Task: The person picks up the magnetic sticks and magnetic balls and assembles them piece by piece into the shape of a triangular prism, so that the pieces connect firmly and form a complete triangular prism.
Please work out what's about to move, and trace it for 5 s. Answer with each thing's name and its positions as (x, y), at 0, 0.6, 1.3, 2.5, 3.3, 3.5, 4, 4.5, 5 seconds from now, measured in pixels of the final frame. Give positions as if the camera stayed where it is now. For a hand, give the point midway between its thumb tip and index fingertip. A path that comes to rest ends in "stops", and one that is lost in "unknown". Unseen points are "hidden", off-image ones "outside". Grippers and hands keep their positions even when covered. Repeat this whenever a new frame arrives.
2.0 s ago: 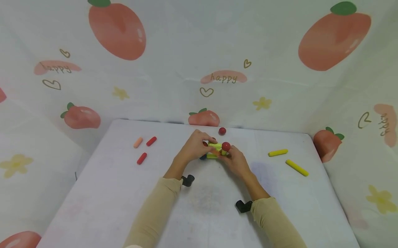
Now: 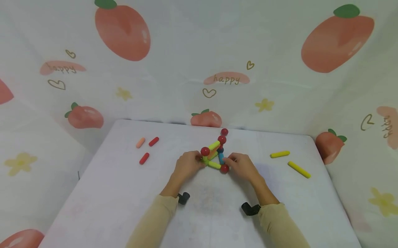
short red magnetic stick: (144, 158) (144, 158) (144, 157) (213, 160) (213, 161) (213, 161) (213, 161) (213, 161) hidden
red magnetic ball: (225, 132) (225, 132) (225, 132) (225, 132) (225, 132) (224, 132) (236, 137) (222, 149) (212, 156)
left hand: (203, 163) (169, 152) (141, 156) (211, 160) (203, 148) stops
right hand: (223, 161) (226, 152) (226, 152) (224, 150) (226, 132) (223, 133) (234, 137) (219, 150) (210, 157)

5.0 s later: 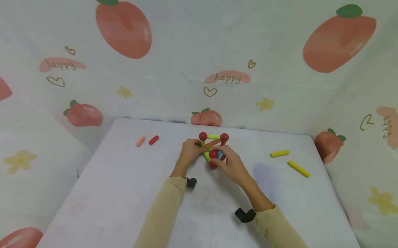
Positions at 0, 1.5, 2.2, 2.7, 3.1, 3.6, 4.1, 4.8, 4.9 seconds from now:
red magnetic ball: (213, 155) (230, 147) (230, 147) (230, 147) (230, 147) (230, 147) hidden hidden hidden
long yellow magnetic stick: (299, 169) (299, 169) (299, 169) (299, 169) (280, 156) (255, 139) (235, 143) (213, 147) (212, 147)
right hand: (211, 156) (222, 157) (255, 151) (288, 161) unknown

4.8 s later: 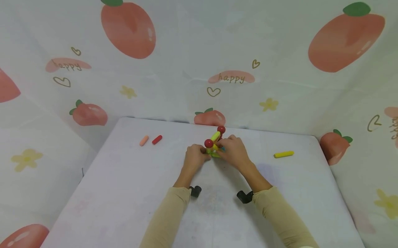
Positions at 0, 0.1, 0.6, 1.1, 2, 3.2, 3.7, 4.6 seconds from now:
magnetic stick-and-ball structure: (215, 144) (215, 144) (218, 145) (219, 145) (220, 145) (223, 146) (223, 146) (218, 148)
short red magnetic stick: (157, 140) (157, 140) (157, 140) (157, 140) (158, 138) (222, 141) (222, 144) (216, 146)
left hand: (207, 155) (207, 155) (208, 155) (207, 154) (157, 138) (221, 144) (221, 144) (208, 148)
right hand: (214, 150) (214, 150) (224, 151) (225, 154) (226, 156) stops

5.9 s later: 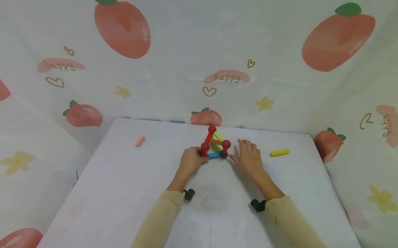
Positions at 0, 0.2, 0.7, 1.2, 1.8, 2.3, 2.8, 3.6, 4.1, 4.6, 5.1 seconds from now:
long yellow magnetic stick: (280, 153) (280, 153) (280, 153) (272, 155) (247, 139) (221, 135) (213, 148) (215, 149) stops
left hand: (205, 157) (204, 158) (204, 158) (204, 158) (204, 158) (204, 158) (204, 158) (205, 157) (178, 141) (137, 137) (138, 139)
right hand: (233, 149) (245, 147) (272, 151) (275, 157) (247, 144) (218, 138) (212, 149) (220, 151) (220, 155) stops

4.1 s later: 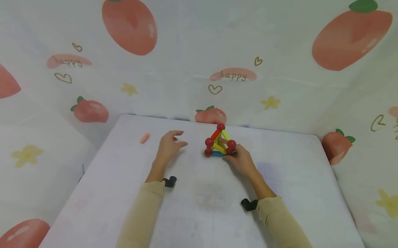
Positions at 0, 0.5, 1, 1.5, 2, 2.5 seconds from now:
short peach magnetic stick: (145, 138) (145, 138) (147, 136) (187, 128) (219, 140) (222, 143)
left hand: (183, 139) (142, 134) (143, 136) (182, 130) (216, 141) (219, 144)

